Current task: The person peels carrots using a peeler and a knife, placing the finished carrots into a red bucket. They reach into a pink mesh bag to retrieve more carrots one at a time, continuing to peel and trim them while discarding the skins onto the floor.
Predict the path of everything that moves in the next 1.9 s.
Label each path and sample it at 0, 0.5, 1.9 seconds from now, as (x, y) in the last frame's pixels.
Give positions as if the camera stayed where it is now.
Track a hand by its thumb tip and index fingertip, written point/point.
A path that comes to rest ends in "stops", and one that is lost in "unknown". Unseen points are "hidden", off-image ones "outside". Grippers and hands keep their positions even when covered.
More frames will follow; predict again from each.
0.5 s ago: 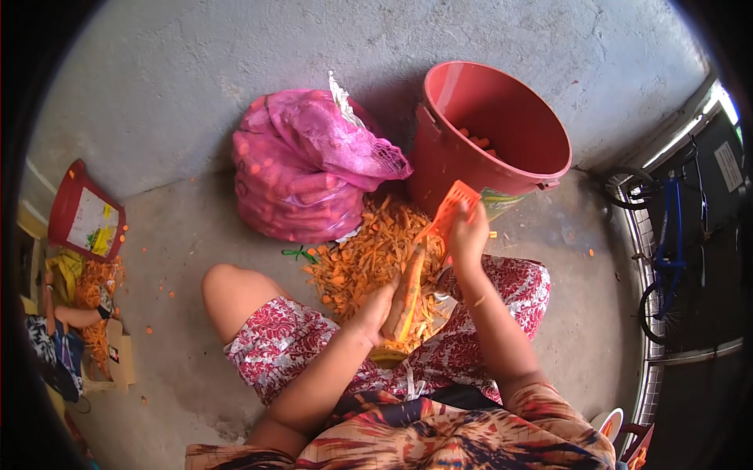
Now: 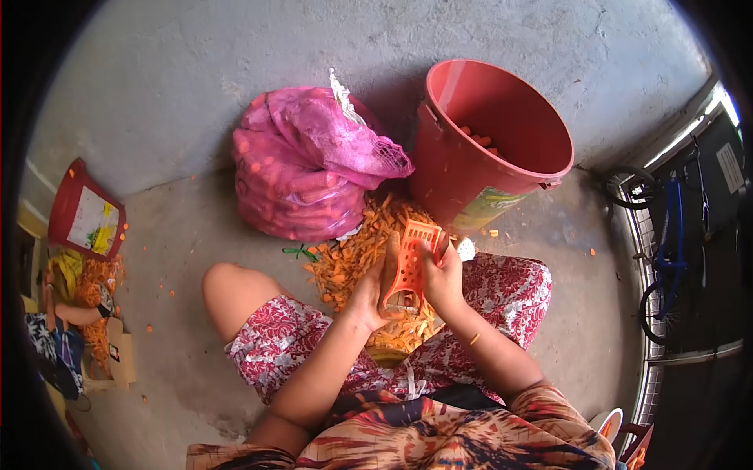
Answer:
orange plastic peeler: (413, 261) (469, 196) (418, 253)
large carrot: (392, 273) (409, 298) (404, 304)
left hand: (382, 252)/(408, 251) (402, 277)/(421, 290) (398, 270)/(419, 277)
right hand: (420, 242)/(417, 240) (481, 181)/(477, 183) (427, 236)/(427, 235)

